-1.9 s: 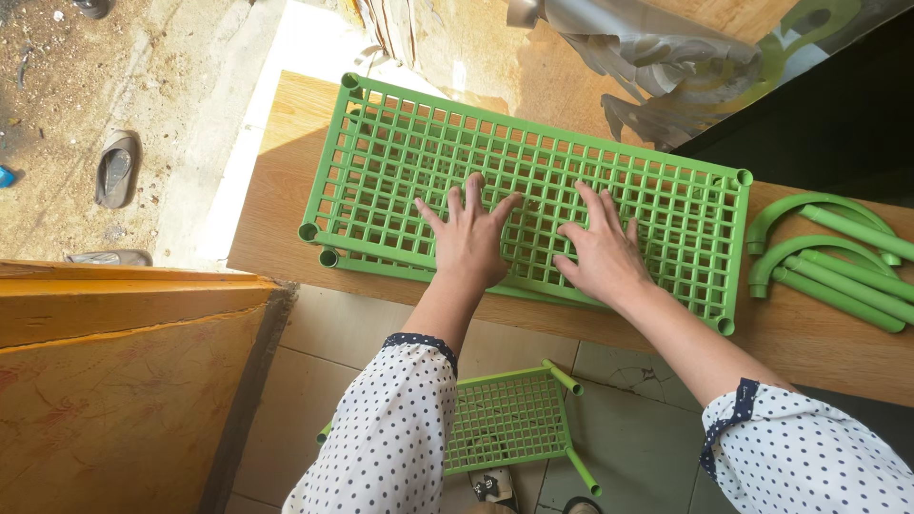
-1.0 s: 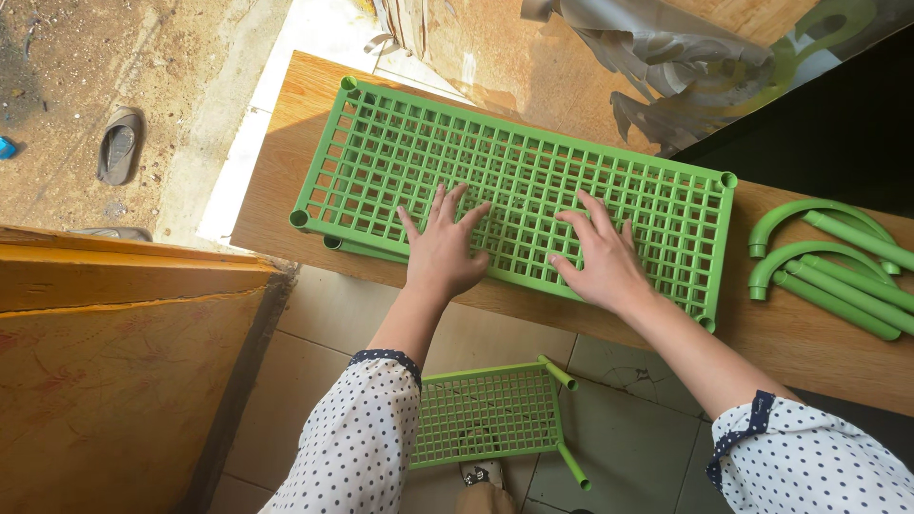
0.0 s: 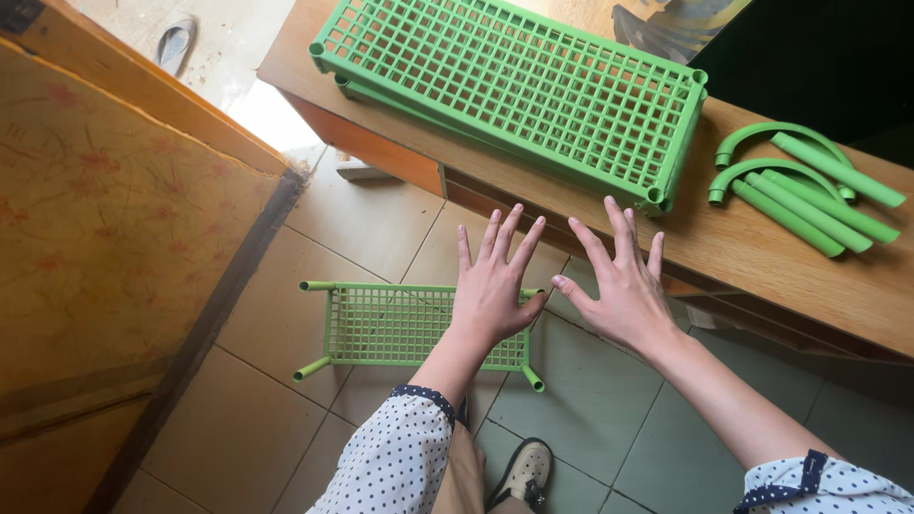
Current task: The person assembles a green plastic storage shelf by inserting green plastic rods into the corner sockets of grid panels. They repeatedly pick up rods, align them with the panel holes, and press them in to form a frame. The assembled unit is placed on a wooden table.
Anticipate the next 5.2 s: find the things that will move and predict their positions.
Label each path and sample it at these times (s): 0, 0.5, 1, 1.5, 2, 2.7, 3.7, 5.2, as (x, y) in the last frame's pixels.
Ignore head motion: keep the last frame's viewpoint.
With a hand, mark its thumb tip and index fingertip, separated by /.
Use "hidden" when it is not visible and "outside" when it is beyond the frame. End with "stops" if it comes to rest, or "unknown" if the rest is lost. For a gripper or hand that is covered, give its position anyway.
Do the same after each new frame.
green plastic grid panel with legs: (426, 327) (426, 327) (426, 327) (426, 327) (426, 327) (426, 327) (426, 327) (432, 354)
straight green plastic rod: (316, 286) (316, 286) (316, 286) (316, 286) (316, 286) (316, 286) (358, 327) (367, 322)
left hand: (543, 297)/(541, 215) (533, 338)/(522, 264) (433, 409)/(396, 353) (351, 439)/(301, 395) (328, 406)/(275, 363) (334, 410)/(286, 369) (359, 395)/(315, 374) (372, 397)/(338, 377)
right hand: (556, 283)/(575, 218) (543, 322)/(549, 258) (474, 370)/(463, 314) (385, 387)/(363, 339) (336, 365)/(306, 324) (338, 362)/(299, 333) (348, 341)/(360, 328) (362, 333)/(370, 326)

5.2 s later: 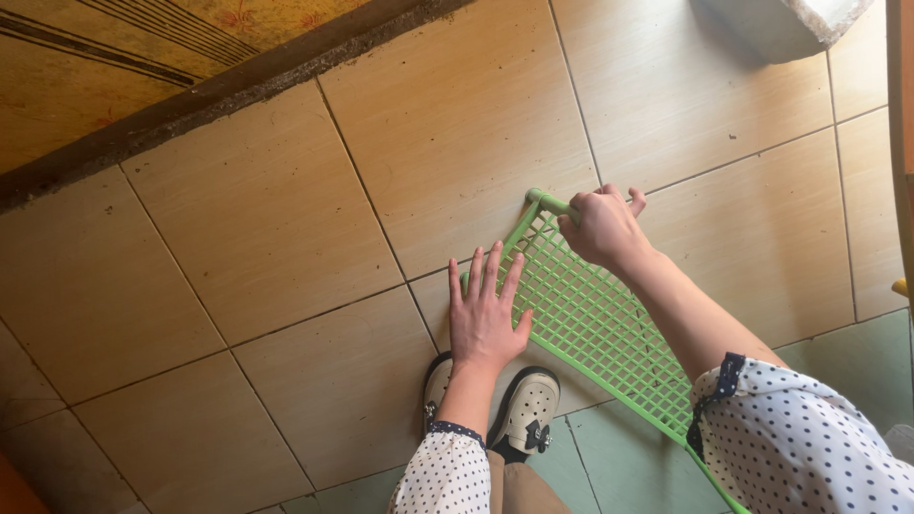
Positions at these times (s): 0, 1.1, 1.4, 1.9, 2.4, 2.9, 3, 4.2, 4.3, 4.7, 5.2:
green plastic grid panel with legs: (611, 326) (617, 331) (618, 337) (618, 336) (613, 335) (612, 333) (611, 334) (613, 342) stops
straight green plastic rod: (571, 211) (591, 214) (584, 221) (590, 220) (587, 221) (584, 220) (581, 223) (593, 219) (595, 224) (570, 235) (587, 222)
right hand: (564, 222)/(574, 221) (580, 225)/(587, 211) (573, 227)/(582, 230) (581, 224)/(597, 216) (576, 223)/(591, 214) (574, 225)/(589, 218) (571, 226)/(587, 217) (593, 220)/(602, 215) (594, 223)/(603, 218) (555, 242)/(569, 238) (584, 220)/(594, 214)

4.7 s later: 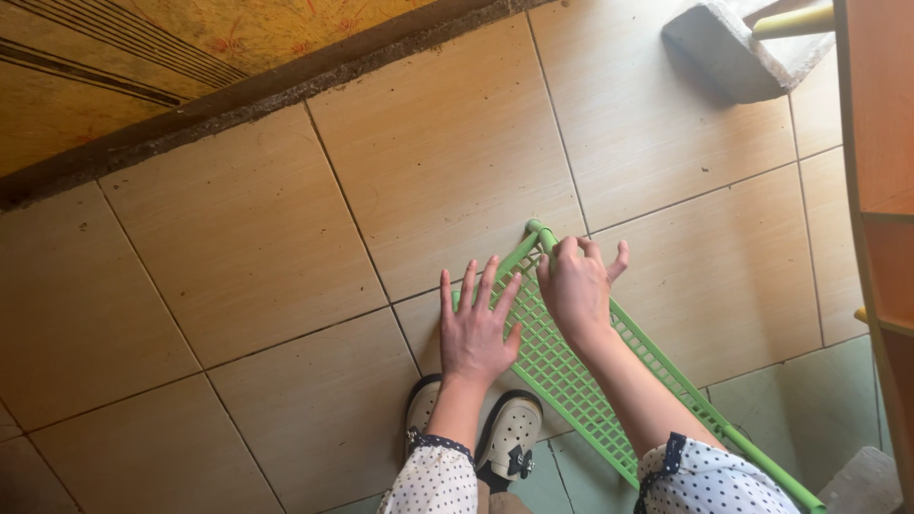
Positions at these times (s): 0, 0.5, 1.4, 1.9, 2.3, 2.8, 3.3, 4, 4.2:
green plastic grid panel with legs: (588, 366) (594, 363) (593, 365) (594, 371) outside stops
straight green plastic rod: (558, 253) (575, 242) (579, 254) (531, 273) (571, 269) hidden hidden hidden hidden
left hand: (518, 325)/(517, 273) (520, 326)/(517, 275) (518, 327)/(518, 276) (517, 324)/(512, 268) (533, 305)/(527, 240) unknown
right hand: (544, 259)/(557, 256) (573, 239)/(583, 234) (580, 259)/(591, 250) (529, 291)/(529, 266) (591, 306)/(579, 267) unknown

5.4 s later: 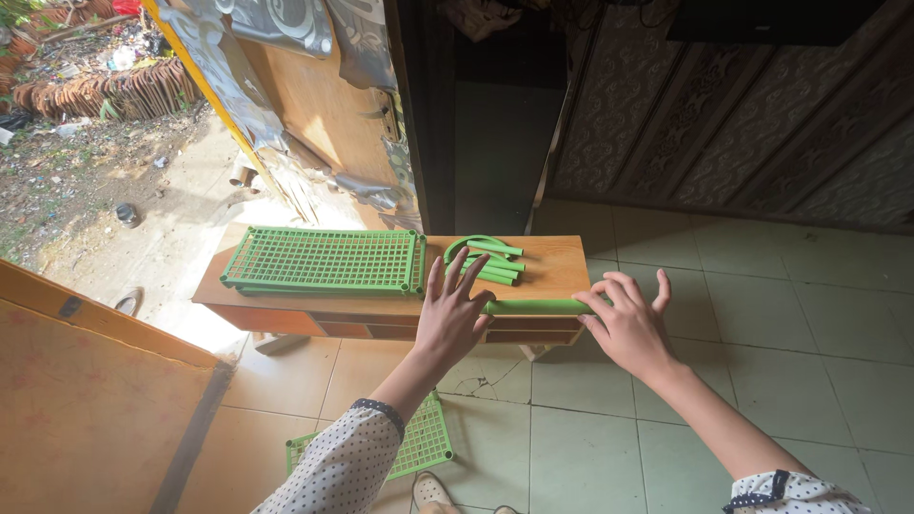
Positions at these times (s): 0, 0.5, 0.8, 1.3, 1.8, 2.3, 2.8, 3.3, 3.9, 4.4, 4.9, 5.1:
straight green plastic rod: (543, 307) (510, 308) (509, 287) (491, 265) (490, 260) (491, 259) (481, 255) (481, 255) (481, 255) hidden hidden hidden
left hand: (490, 321)/(487, 302) (447, 324)/(450, 286) (438, 319)/(440, 275) (457, 290)/(454, 243) (462, 290)/(458, 249) (459, 293)/(455, 253) (447, 286)/(429, 245) (411, 318)/(381, 280) (326, 413)/(284, 389) (261, 479)/(208, 470) (253, 499)/(202, 498) (252, 496)/(205, 497)
right hand: (584, 319)/(578, 299) (544, 320)/(544, 306) (536, 299)/(536, 289) (512, 271)/(513, 264) (508, 267)/(509, 260) (502, 267)/(501, 257) (450, 263)/(446, 243) (402, 287)/(398, 261) (317, 385)/(299, 358) (257, 457)/(224, 443) (260, 471)/(225, 465) (264, 471)/(231, 467)

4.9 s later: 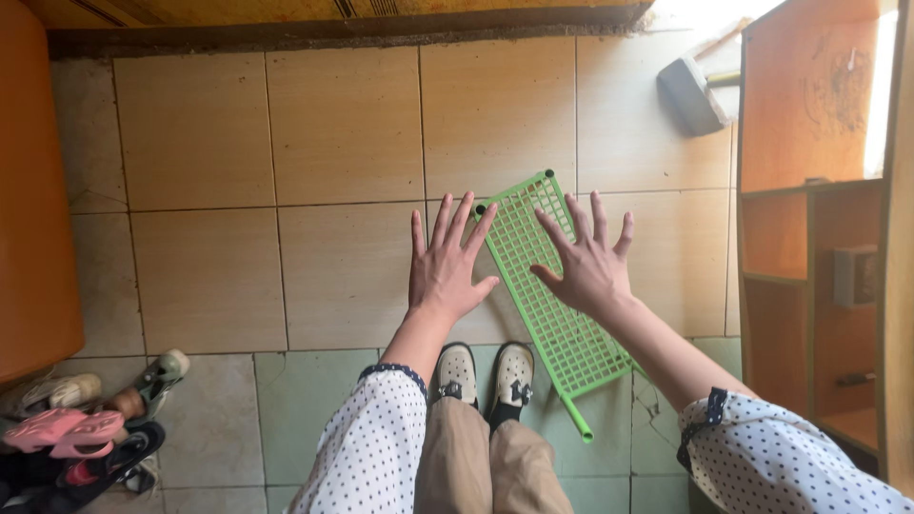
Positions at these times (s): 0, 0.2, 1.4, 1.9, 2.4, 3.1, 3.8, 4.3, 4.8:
green plastic grid panel with legs: (554, 288) (554, 288) (650, 311) (648, 323) (638, 330) (638, 315) (636, 315) (639, 302) (655, 295)
straight green plastic rod: (480, 211) (480, 211) (584, 233) (589, 251) (586, 248) (594, 258) (602, 278) (623, 286) (651, 289)
left hand: (495, 283)/(494, 204) (493, 260)/(488, 185) (523, 261)/(542, 206) (556, 272)/(577, 225) (555, 272)/(572, 231) (559, 273)/(570, 239) (563, 272)/(567, 258) (569, 282)/(559, 239) (588, 254)/(594, 235)
right hand: (534, 272)/(539, 208) (525, 254)/(527, 196) (589, 241)/(586, 232) (588, 256)/(589, 246) (585, 257)/(590, 247) (592, 267)/(597, 257) (595, 280)/(601, 267) (591, 280)/(599, 259) (602, 263)/(613, 244)

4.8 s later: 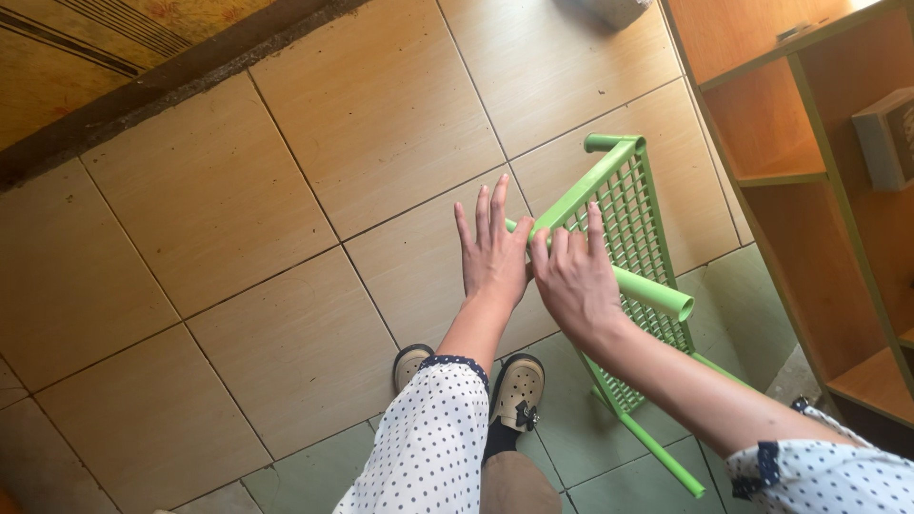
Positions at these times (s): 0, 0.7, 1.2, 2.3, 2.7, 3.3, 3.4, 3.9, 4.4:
green plastic grid panel with legs: (621, 264) (603, 287) (591, 298) (592, 311) (591, 314) (578, 318) (575, 320) (577, 310) (585, 312)
straight green plastic rod: (617, 280) (613, 269) (617, 267) (610, 279) (611, 271) (623, 241) (614, 240) (583, 234) (573, 203)
left hand: (525, 244)/(525, 218) (528, 253)/(522, 226) (529, 260)/(517, 225) (521, 254)/(515, 228) (533, 263)/(514, 229) (517, 263)/(510, 221) (514, 262)/(506, 221) (513, 260)/(508, 196) (503, 265)/(513, 193)
right hand: (545, 260)/(552, 231) (549, 251)/(543, 220) (533, 252)/(543, 219) (527, 245)/(543, 219) (526, 240)/(541, 213) (573, 251)/(558, 232) (575, 257)/(551, 229) (555, 251)/(537, 218) (551, 216)/(538, 187)

